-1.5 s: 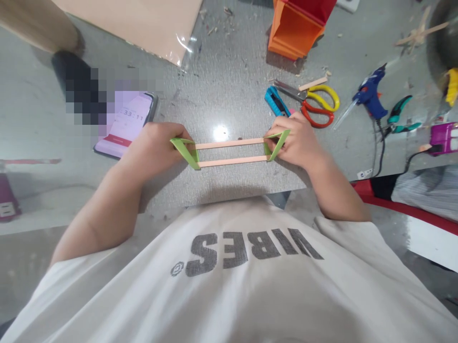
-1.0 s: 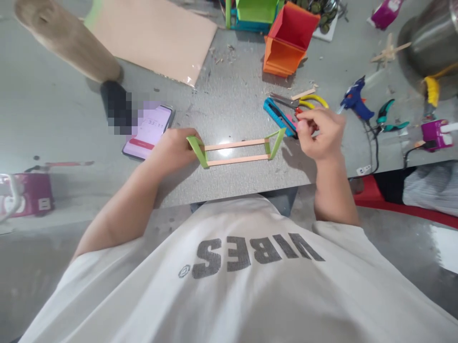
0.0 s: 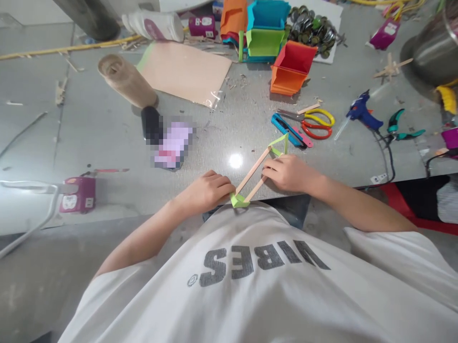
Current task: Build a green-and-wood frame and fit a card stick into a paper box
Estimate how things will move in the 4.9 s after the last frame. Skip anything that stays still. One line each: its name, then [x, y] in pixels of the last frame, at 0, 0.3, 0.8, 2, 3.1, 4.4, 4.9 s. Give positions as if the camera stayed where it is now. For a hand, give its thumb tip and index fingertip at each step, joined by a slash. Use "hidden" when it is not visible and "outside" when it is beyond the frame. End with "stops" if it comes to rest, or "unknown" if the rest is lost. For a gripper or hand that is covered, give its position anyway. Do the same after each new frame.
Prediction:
green paper and wooden stick frame: [256, 175] [265, 175] [258, 138] [254, 145] [243, 146] [243, 146] [217, 123]
left hand: [228, 190]/[230, 194] [231, 188]/[233, 192] [210, 171]/[220, 171] [250, 147]/[242, 143] [254, 156]/[248, 158] [224, 143]/[223, 144] [176, 122]/[173, 129]
right hand: [266, 174]/[266, 177] [288, 164]/[297, 157] [274, 109]/[292, 118] [251, 158]/[250, 157] [247, 165]/[250, 173] [257, 158]/[254, 144] [263, 124]/[262, 128]

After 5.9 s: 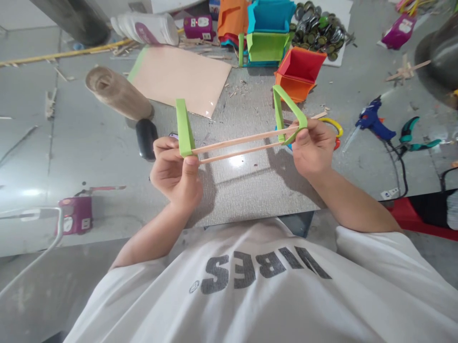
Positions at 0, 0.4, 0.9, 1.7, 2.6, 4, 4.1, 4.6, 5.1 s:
green paper and wooden stick frame: [242, 145] [245, 142] [250, 141] [256, 145] [279, 122] [274, 121] [274, 120] [268, 126] [269, 126]
left hand: [189, 157]/[193, 157] [199, 159]/[197, 156] [206, 155]/[202, 152] [213, 164]/[208, 164] [202, 141]/[203, 158] [227, 161]/[226, 169] [219, 161]/[227, 159] [213, 152]/[211, 146] [207, 141]/[213, 153]
right hand: [297, 134]/[286, 136] [296, 129]/[292, 133] [302, 121]/[298, 135] [305, 119]/[299, 126] [332, 99]/[329, 113] [335, 97]/[326, 118] [333, 96]/[326, 118] [322, 102]/[314, 122] [320, 104]/[310, 121]

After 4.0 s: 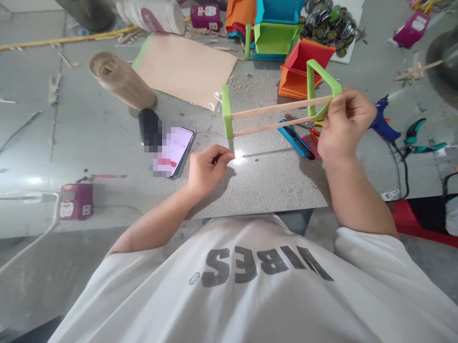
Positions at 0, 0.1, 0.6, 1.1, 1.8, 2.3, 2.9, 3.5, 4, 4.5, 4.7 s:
green paper and wooden stick frame: [278, 115] [278, 115] [271, 121] [272, 121] [257, 131] [248, 133] [227, 142] stops
left hand: [229, 154]/[227, 162] [221, 154]/[229, 153] [215, 144]/[213, 138] [210, 131]/[215, 146] [211, 142]/[208, 147] [208, 153]/[197, 143] [247, 170]/[248, 171] [249, 171]/[246, 171] [246, 170]/[245, 172] [248, 170]/[245, 172] [245, 164]/[246, 171]
right hand: [342, 91]/[331, 114] [340, 90]/[331, 115] [328, 96]/[318, 118] [326, 99]/[314, 117] [305, 115]/[302, 123] [276, 150]/[280, 153] [256, 167]/[257, 172] [257, 167]/[259, 172] [256, 168]/[257, 173] [255, 167]/[255, 172] [254, 167]/[250, 173]

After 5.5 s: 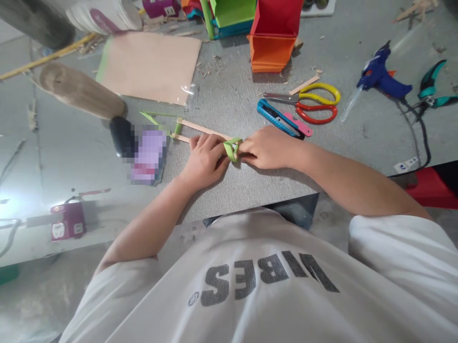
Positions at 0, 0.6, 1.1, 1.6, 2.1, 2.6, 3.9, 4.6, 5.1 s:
blue hot glue gun: [379, 74] [379, 74] [381, 71] [394, 66] [276, 157] [265, 160] [266, 158] [276, 163] [325, 122]
right hand: [240, 156]/[244, 160] [249, 144]/[251, 148] [377, 96]/[393, 64] [380, 83]/[369, 82] [270, 167]/[274, 163] [251, 168]/[264, 160] [254, 169]/[267, 158] [264, 175]/[272, 161] unknown

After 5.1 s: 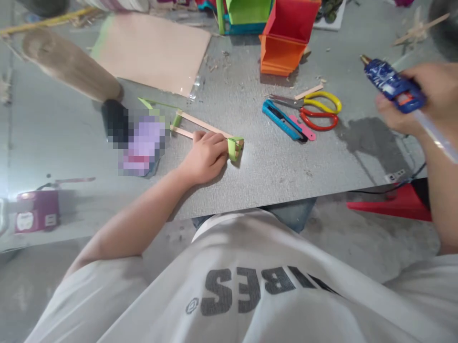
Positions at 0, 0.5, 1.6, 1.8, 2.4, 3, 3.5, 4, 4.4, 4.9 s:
blue hot glue gun: [324, 132] [367, 98] stops

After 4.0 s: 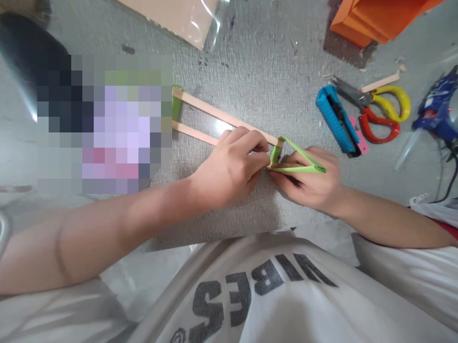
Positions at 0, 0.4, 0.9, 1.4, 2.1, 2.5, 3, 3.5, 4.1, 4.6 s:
green paper and wooden stick frame: [225, 127] [226, 127] [230, 125] [257, 129] [343, 320] [355, 245] [320, 203] hidden hidden [281, 241]
left hand: [254, 159]/[260, 171] [262, 163]/[260, 171] [261, 161]/[261, 167] [288, 178]/[273, 171] unknown
right hand: [271, 168]/[270, 174] [273, 166]/[270, 174] [272, 169]/[270, 176] [288, 173]/[290, 144] unknown

